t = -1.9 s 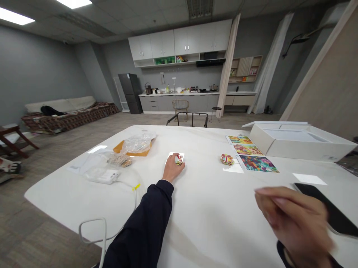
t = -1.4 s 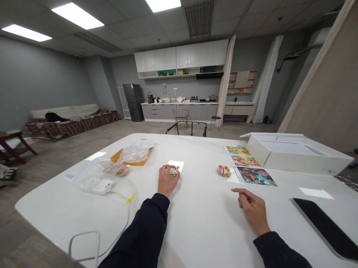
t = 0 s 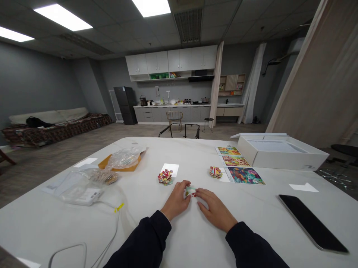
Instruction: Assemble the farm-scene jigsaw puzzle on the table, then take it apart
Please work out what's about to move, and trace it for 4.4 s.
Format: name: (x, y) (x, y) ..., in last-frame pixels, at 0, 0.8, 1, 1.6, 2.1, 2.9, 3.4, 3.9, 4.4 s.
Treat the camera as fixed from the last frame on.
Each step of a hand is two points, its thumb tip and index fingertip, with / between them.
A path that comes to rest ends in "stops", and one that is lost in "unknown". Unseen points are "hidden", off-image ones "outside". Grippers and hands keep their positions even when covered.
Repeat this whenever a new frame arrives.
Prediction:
red barn window puzzle piece: hidden (167, 174) (166, 174) (190, 199) stops
left hand: (189, 196)/(192, 186) (170, 177)/(168, 174) (168, 177)/(169, 171) (186, 207)/(190, 192) (190, 207)/(195, 205) (190, 205)/(194, 205) (189, 205)/(193, 206) (177, 186)/(177, 183) (163, 179)/(163, 177)

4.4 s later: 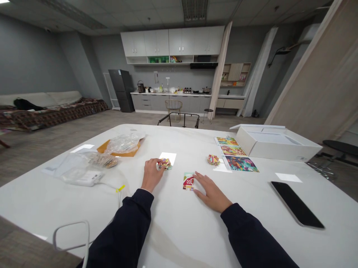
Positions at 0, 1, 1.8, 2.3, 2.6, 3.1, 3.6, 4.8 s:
purple and yellow barn door puzzle piece: (162, 163) (189, 192) stops
yellow and green puzzle piece: hidden (165, 162) (165, 163) (165, 162) (166, 162) (187, 207) stops
left hand: (163, 165)/(163, 163) (188, 201)/(194, 198) (170, 167)/(168, 163) (167, 164)/(163, 163) (167, 164)/(164, 161) (185, 215)/(192, 208) (186, 216)/(192, 207) (171, 172)/(171, 168)
right hand: (196, 190)/(192, 176) (195, 193)/(189, 182) (193, 192)/(189, 179) (192, 191)/(189, 178) (193, 190)/(190, 178) (193, 195)/(187, 185) (192, 195)/(187, 185) (192, 196)/(188, 182)

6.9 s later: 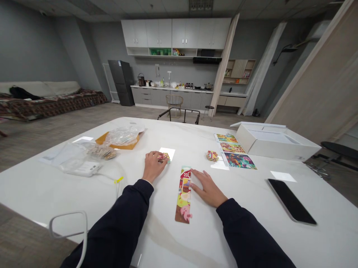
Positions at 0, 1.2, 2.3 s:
pink pig and grass edge puzzle piece: (162, 157) (195, 220) (196, 217)
left hand: (166, 159)/(163, 156) (195, 228)/(196, 221) (177, 174)/(179, 170)
right hand: (190, 185)/(189, 170) (189, 190)/(185, 177) (188, 189)/(186, 175)

